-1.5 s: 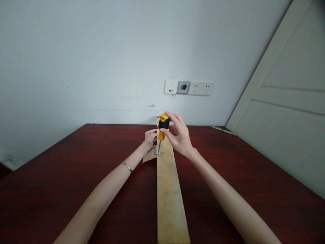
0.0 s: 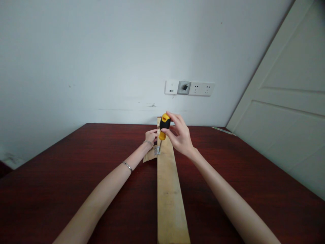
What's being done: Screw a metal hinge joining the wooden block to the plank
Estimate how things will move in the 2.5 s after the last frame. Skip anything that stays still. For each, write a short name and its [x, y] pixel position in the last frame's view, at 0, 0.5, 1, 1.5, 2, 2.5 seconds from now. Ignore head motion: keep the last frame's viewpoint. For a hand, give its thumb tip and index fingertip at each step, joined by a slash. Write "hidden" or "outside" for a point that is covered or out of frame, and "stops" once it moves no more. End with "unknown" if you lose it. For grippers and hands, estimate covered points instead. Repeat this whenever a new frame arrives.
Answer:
right hand: [164, 130]/[166, 112] [164, 130]/[165, 112] [164, 132]/[162, 116] [163, 128]/[162, 116] [163, 125]/[157, 118] [161, 123]/[157, 117]

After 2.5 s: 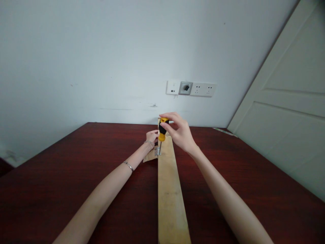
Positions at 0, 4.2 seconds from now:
right hand: [163, 123]/[159, 117] [156, 131]/[160, 118]

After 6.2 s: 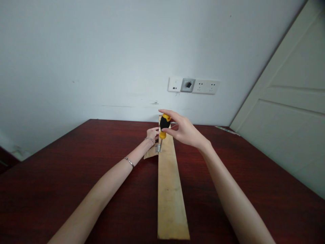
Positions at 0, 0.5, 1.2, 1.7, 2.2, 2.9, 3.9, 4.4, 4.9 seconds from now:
yellow and black screwdriver: [163, 134] [162, 133] [163, 133] [167, 129] [189, 142] [188, 153] stops
right hand: [165, 129]/[159, 111] [161, 130]/[162, 110] [162, 129]/[164, 111] [167, 122]/[173, 105] [184, 129]/[185, 127] [182, 143]/[183, 142] [152, 180]/[174, 165] [161, 179]/[173, 172] [163, 175]/[177, 169]

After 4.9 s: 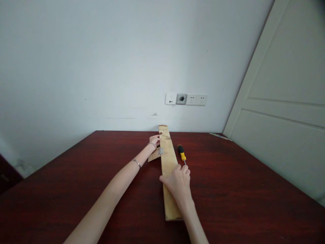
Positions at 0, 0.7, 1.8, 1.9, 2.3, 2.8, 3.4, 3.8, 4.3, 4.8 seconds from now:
long wooden plank: [170, 167] [169, 163] [166, 166] [166, 166] [167, 166] [172, 163] [187, 157] [227, 158] [242, 164] [238, 166]
small wooden block with metal hinge: [153, 155] [152, 152] [163, 150] [163, 150] [162, 148] [154, 146] [167, 142] [204, 146] [218, 153] [217, 156]
right hand: [165, 175]/[176, 170] [164, 172]/[176, 166] [162, 174]/[173, 167] [162, 174]/[173, 167] [163, 174]/[173, 168] [167, 170]/[177, 165] [184, 167]/[192, 159] [229, 169]/[236, 161] [248, 175]/[253, 167] [247, 178]/[251, 170]

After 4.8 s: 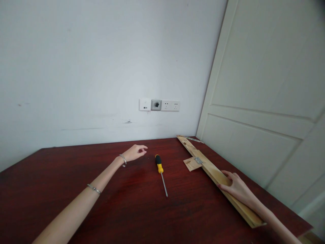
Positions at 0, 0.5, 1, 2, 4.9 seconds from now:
left hand: [146, 152]/[148, 149] [148, 155]/[150, 152] [161, 158]/[157, 159] [162, 163]/[158, 159] [128, 153]/[129, 152]
right hand: [219, 183]/[221, 172] [219, 183]/[221, 173] [219, 183]/[221, 174] [216, 173]/[217, 164] unknown

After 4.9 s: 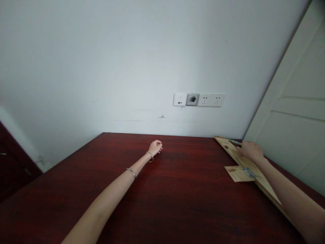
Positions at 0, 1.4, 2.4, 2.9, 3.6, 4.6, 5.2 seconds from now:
long wooden plank: [263, 180] [263, 180] [263, 180] [263, 180] [263, 180] [275, 191] [274, 191]
left hand: [162, 145]/[162, 143] [165, 153]/[163, 148] [164, 153]/[163, 148] [164, 153]/[163, 149] [164, 153]/[163, 148] [222, 150]/[220, 151] [204, 145]/[203, 147]

